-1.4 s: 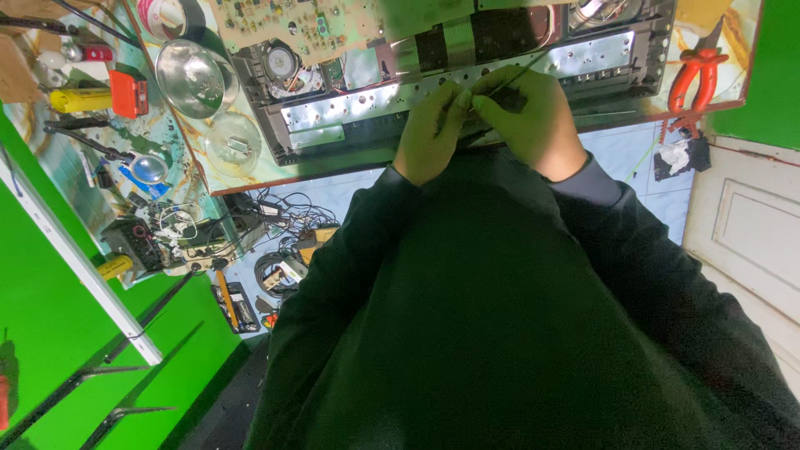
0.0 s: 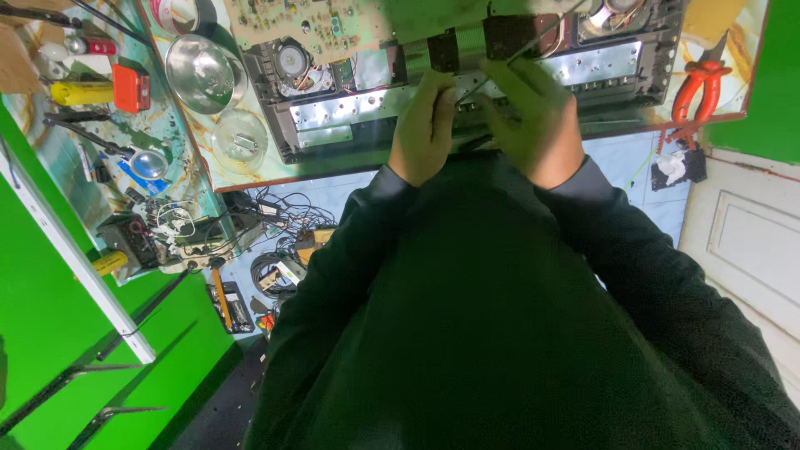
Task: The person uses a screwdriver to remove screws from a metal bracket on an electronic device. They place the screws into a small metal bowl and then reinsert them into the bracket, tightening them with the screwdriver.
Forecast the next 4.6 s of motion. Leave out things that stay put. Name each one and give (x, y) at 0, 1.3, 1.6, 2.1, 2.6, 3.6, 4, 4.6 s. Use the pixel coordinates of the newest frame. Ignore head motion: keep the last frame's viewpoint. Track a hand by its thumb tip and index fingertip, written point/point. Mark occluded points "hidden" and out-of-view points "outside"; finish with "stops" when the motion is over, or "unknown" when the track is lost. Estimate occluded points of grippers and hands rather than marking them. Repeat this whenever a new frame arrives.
long screwdriver with orange and black handle: (481, 82) (479, 83) (501, 86) (533, 82) (532, 95) (431, 146) (321, 202) (234, 184)
left hand: (453, 93)/(454, 95) (466, 74)/(471, 79) (497, 83)/(501, 84) (523, 80)/(525, 92) (533, 89)/(547, 97) (437, 142)/(449, 134) (333, 194)/(347, 186) (243, 176)/(252, 173)
right hand: (490, 96)/(496, 71) (489, 88)/(508, 70) (516, 91)/(516, 68) (551, 84)/(553, 72) (559, 96)/(567, 83) (466, 152)/(469, 141) (354, 183)/(346, 164) (243, 170)/(229, 153)

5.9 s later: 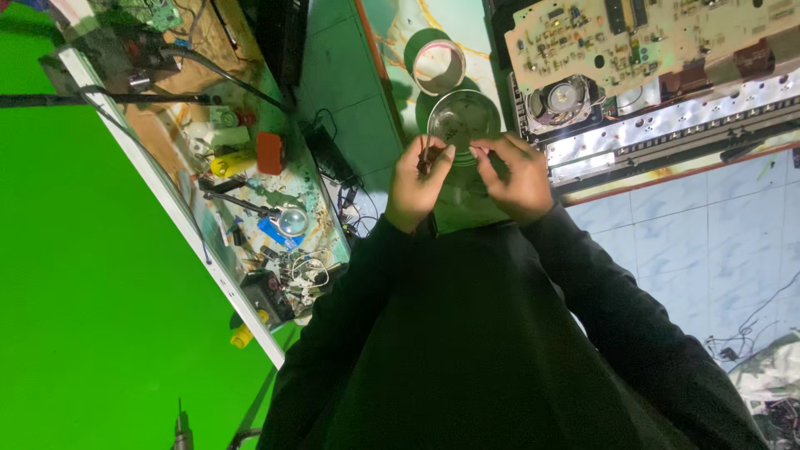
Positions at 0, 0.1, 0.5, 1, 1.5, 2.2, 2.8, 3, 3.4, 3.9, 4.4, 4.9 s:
long screwdriver with orange and black handle: (425, 156) (425, 153) (416, 151) (434, 157) (427, 194) (679, 161) outside outside outside outside outside outside
small metal screw: hidden hidden hidden hidden hidden hidden (630, 188) (656, 182) (722, 215) outside outside outside
left hand: (452, 149)/(449, 149) (451, 151)/(451, 147) (426, 137)/(431, 141) (437, 146)/(440, 137) (407, 143)/(423, 133) (524, 172)/(537, 166) (615, 194)/(613, 193) (645, 194)/(642, 196) (711, 218)/(706, 211) outside outside outside
right hand: (478, 153)/(476, 141) (476, 155)/(474, 143) (474, 162)/(470, 153) (460, 174)/(450, 154) (447, 209)/(436, 186) (575, 168)/(563, 165) (652, 187)/(646, 183) (669, 191)/(661, 184) (743, 217)/(739, 208) outside outside outside

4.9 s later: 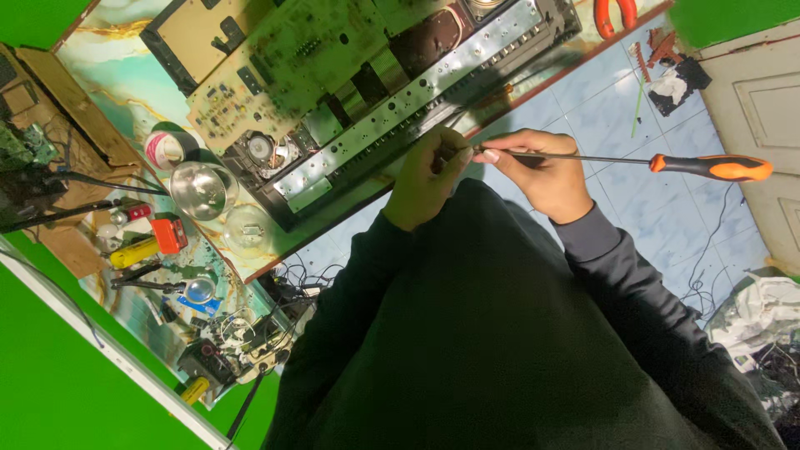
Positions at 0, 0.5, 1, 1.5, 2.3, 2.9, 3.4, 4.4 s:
long screwdriver with orange and black handle: (631, 161) (616, 74) (560, 28) (544, 48) (522, 57) (496, 77) (513, 43) (523, 15)
small metal screw: (476, 149) (477, 93) (468, 52) (463, 60) (458, 64) hidden hidden hidden
left hand: (466, 153)/(464, 155) (468, 101)/(463, 90) (466, 87)/(454, 63) (465, 91)/(452, 69) (457, 101)/(452, 71) (497, 63)/(477, 22) (504, 55)/(510, 15) (522, 35)/(519, 21)
right hand: (491, 155)/(487, 147) (496, 86)/(494, 82) (484, 52)/(478, 44) (476, 61)/(471, 54) (468, 64)/(463, 60) (480, 87)/(466, 67) (500, 55)/(490, 33) (529, 14)/outside

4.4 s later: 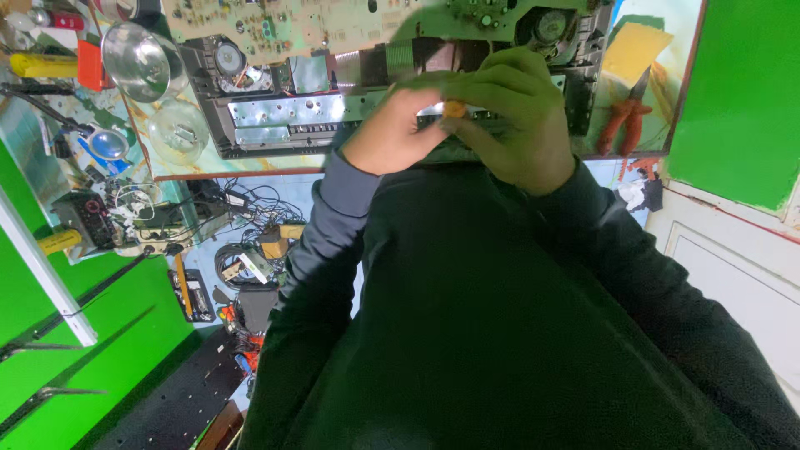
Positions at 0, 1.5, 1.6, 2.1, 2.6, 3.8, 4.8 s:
long screwdriver with orange and black handle: (454, 110) (469, 92) (471, 90) (480, 84) (461, 97) (479, 87) (424, 117)
left hand: (453, 124)/(460, 107) (462, 111)/(477, 82) (460, 104)/(471, 86) (464, 110)/(471, 84) (455, 120)/(461, 101) (465, 108)/(478, 76) (451, 111)/(440, 99)
right hand: (449, 120)/(455, 90) (475, 92)/(472, 72) (483, 91)/(472, 66) (468, 97)/(485, 48) (468, 107)/(468, 76) (497, 95)/(487, 66) (444, 146)/(461, 104)

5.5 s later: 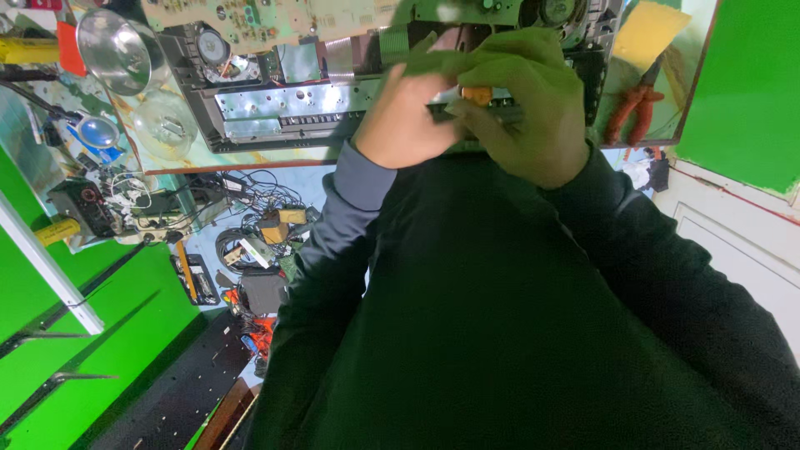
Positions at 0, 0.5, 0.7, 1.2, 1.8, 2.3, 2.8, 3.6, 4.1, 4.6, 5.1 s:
long screwdriver with orange and black handle: (472, 94) (477, 94) (473, 84) (482, 79) (469, 84) (475, 95) (477, 104) (485, 95) (484, 86) (482, 89) (473, 77)
left hand: (456, 111)/(464, 90) (469, 107)/(477, 68) (459, 99)/(461, 73) (466, 95)/(472, 70) (465, 106)/(471, 67) (459, 108)/(462, 85) (467, 107)/(460, 71) (477, 102)/(479, 67) (471, 95)/(479, 70) (478, 96)/(479, 66) (479, 101)/(485, 71)
right hand: (452, 99)/(469, 69) (461, 107)/(472, 68) (480, 95)/(470, 54) (477, 101)/(491, 55) (471, 108)/(471, 64) (483, 119)/(483, 73) (475, 116)/(484, 76) (481, 107)/(481, 71) (491, 98)/(487, 65) (485, 105)/(480, 69) (489, 93)/(474, 64)

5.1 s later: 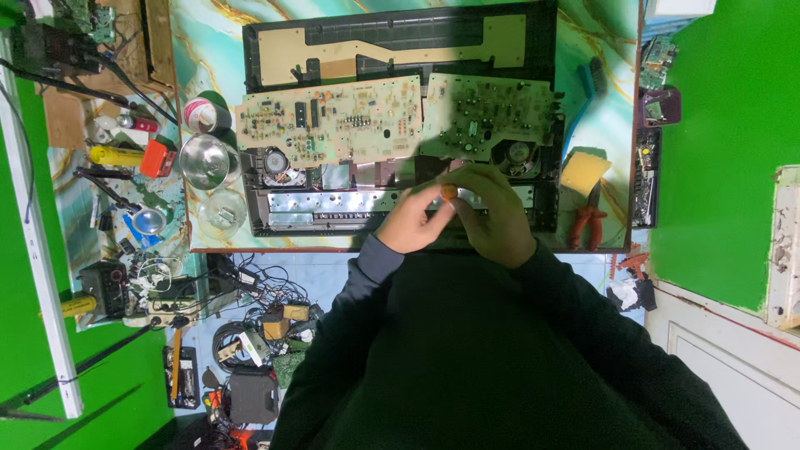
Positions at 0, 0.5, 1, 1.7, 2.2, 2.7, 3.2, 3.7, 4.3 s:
long screwdriver with orange and black handle: (448, 193) (454, 190) (444, 194) (452, 194) (446, 198) (456, 199) (472, 196) (485, 197) (485, 187)
left hand: (452, 209)/(455, 190) (454, 201)/(455, 186) (453, 204)/(442, 177) (448, 202)/(453, 194) (449, 206)/(448, 191) (451, 207)/(451, 190) (432, 196)/(434, 189) (425, 197)/(426, 195) (428, 199)/(427, 194)
right hand: (458, 202)/(447, 183) (460, 200)/(450, 177) (448, 204)/(441, 180) (454, 195)/(451, 180) (444, 203)/(437, 180) (451, 212)/(443, 195) (441, 205)/(440, 200) stops

